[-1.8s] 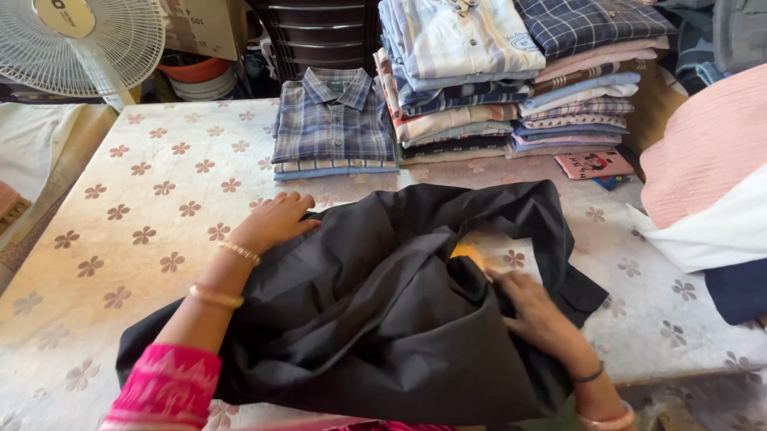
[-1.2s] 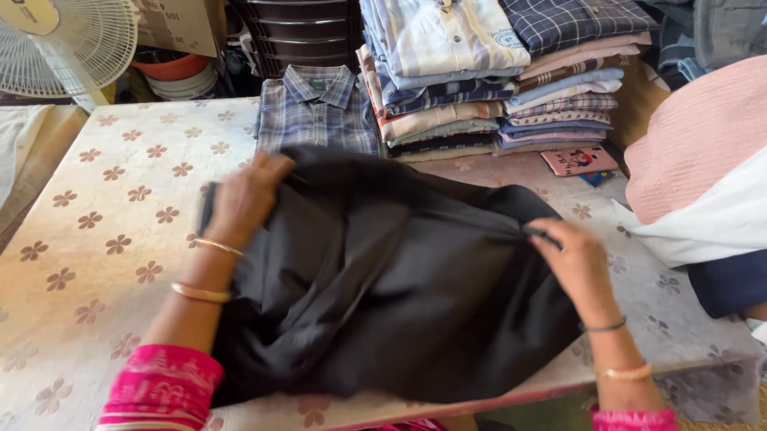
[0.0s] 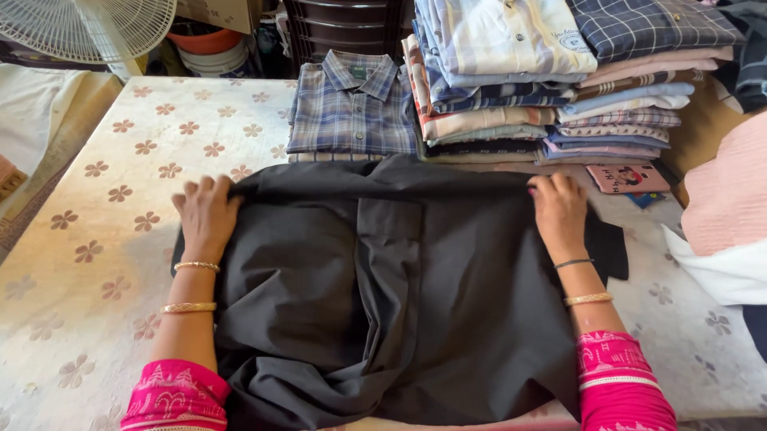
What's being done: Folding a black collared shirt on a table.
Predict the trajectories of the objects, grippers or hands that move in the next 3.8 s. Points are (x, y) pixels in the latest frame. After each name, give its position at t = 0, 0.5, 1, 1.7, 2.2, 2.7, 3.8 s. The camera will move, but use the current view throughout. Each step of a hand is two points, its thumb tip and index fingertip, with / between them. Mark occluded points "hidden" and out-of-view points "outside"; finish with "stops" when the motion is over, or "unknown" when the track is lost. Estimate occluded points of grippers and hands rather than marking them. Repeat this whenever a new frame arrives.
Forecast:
left hand: (238, 192)/(226, 187) (346, 255)/(345, 224) (370, 277)/(372, 235) (382, 292)/(393, 234) (292, 202)/(285, 188) (241, 208)/(251, 194) (313, 237)/(311, 206)
right hand: (531, 192)/(531, 184) (484, 213)/(486, 193) (504, 183)/(500, 178) (494, 172)/(506, 164) (506, 195)/(528, 175) (523, 188)/(545, 180) (471, 214)/(469, 190)

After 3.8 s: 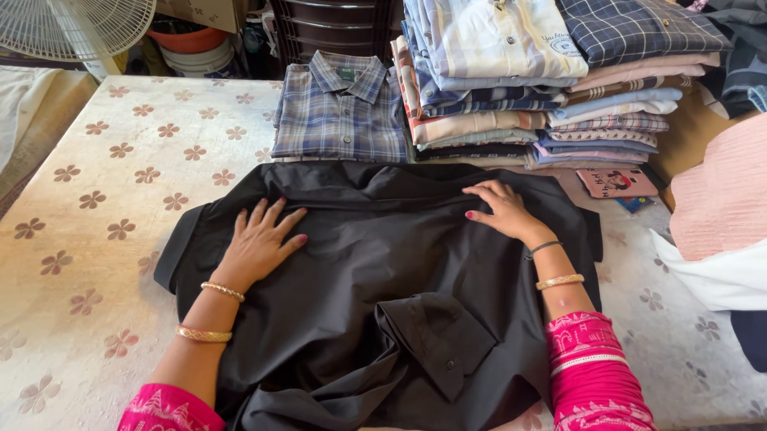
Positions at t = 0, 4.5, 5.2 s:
black collared shirt: (386, 293) (388, 276) (386, 283)
left hand: (305, 242)/(302, 209) outside/(342, 424) (222, 341)/(227, 330)
right hand: (467, 218)/(465, 192) (500, 377)/(516, 345) (654, 269)/(650, 261)

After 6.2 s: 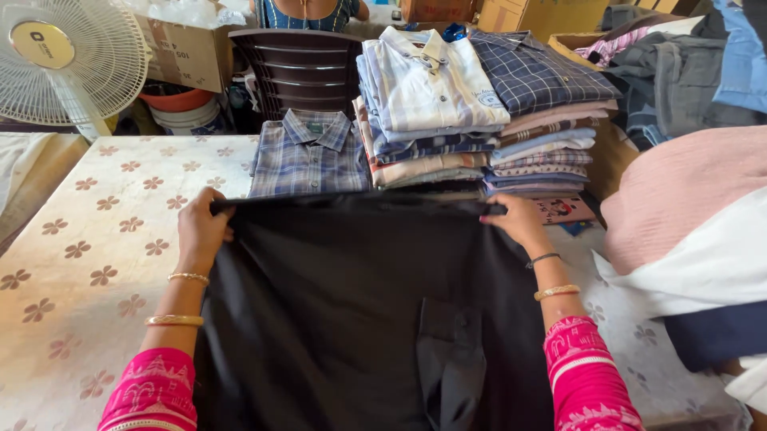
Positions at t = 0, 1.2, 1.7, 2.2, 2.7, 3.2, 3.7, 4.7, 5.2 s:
black collared shirt: (374, 317) (357, 314) (355, 313) (356, 312) (368, 326) (373, 329) (370, 329) (359, 323) (356, 322)
left hand: (233, 210)/(227, 205) (326, 273)/(328, 244) (319, 265)/(320, 236) (320, 264)/(320, 235) (262, 235)/(258, 232) (221, 239)/(209, 229) (227, 228)/(207, 226) (324, 273)/(324, 240) (285, 251)/(276, 232)
right hand: (480, 222)/(488, 202) (492, 224)/(514, 226) (502, 225)/(514, 192) (510, 224)/(544, 212) (515, 225)/(536, 212) (514, 232)/(528, 221) (517, 225)/(526, 212) (383, 260)/(377, 242) (443, 240)/(451, 226)

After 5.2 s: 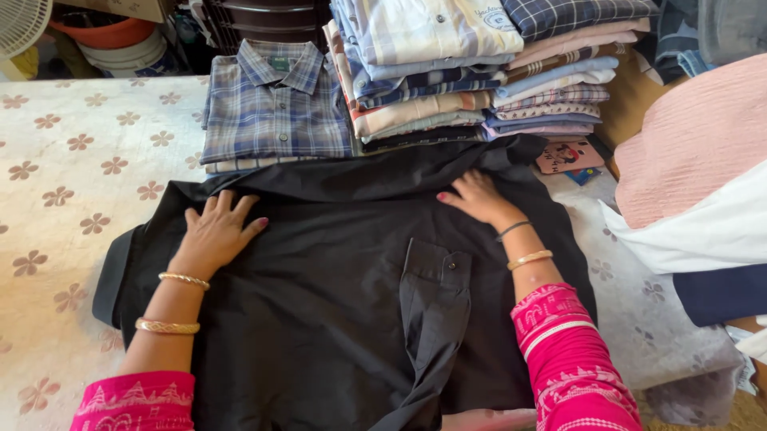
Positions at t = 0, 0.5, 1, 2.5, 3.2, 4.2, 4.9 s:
black collared shirt: (350, 293) (363, 295) (380, 292) (374, 292) (339, 295) (336, 288) (363, 290)
left hand: (265, 222)/(251, 200) (235, 217)/(222, 194) (195, 216)/(183, 203) (276, 259)/(275, 234) (276, 228)/(259, 198) (278, 223)/(263, 195) (263, 224)/(247, 194)
right hand: (441, 199)/(449, 182) (423, 198)/(440, 200) (417, 197)/(434, 200) (418, 209)/(432, 199) (470, 230)/(475, 211) (578, 339)/(560, 331) (559, 341)/(568, 304)

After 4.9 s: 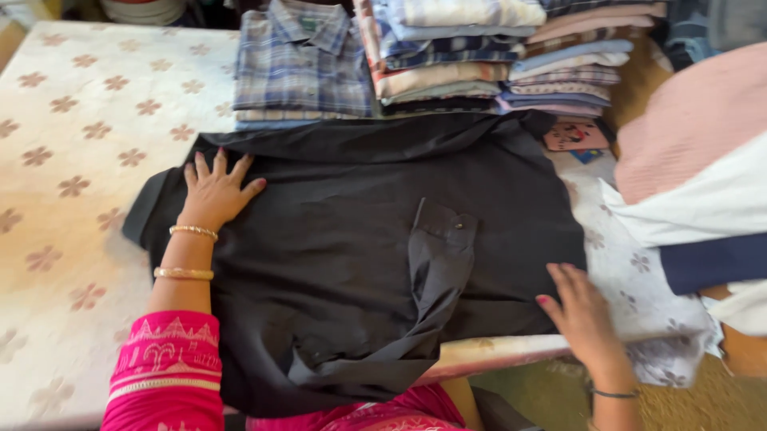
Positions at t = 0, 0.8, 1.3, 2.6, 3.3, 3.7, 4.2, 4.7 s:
black collared shirt: (360, 249) (370, 245) (371, 255) (357, 259) (349, 258) stops
left hand: (263, 182)/(247, 152) (150, 327)/(178, 299) (114, 341)/(141, 319) (195, 122)/(195, 129) (266, 191)/(246, 171) (272, 197)/(256, 165) stops
right hand: (539, 301)/(550, 268) (546, 294)/(531, 276) (591, 282)/(581, 267) (490, 157)/(509, 151) (501, 138)/(505, 136) (503, 135)/(510, 136) (517, 172)/(520, 143) (546, 204)/(550, 175)

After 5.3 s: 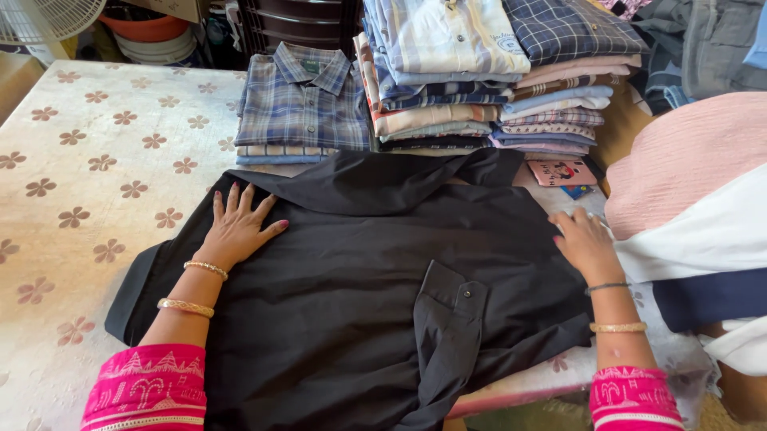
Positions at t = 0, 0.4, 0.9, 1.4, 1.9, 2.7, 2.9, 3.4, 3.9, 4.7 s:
black collared shirt: (357, 287) (360, 288) (365, 291) (352, 286) (351, 282) (348, 287) (347, 287) (347, 283) (339, 284) (364, 288)
left hand: (286, 224)/(274, 194) (301, 241)/(295, 207) (311, 245)/(309, 207) (251, 207)/(238, 183) (212, 201)/(229, 186) (301, 239)/(295, 206) (300, 238)/(295, 204) (298, 238)/(294, 203) (291, 236)/(288, 203) (212, 176)/(206, 172)
right hand: (557, 237)/(555, 217) (473, 195)/(466, 184) (473, 168)/(479, 169) (415, 236)/(410, 211) (498, 205)/(519, 183) (501, 160)/(499, 156) (495, 144)/(498, 139) (504, 167)/(503, 166) (593, 163)/(537, 166) (491, 179)/(502, 168)

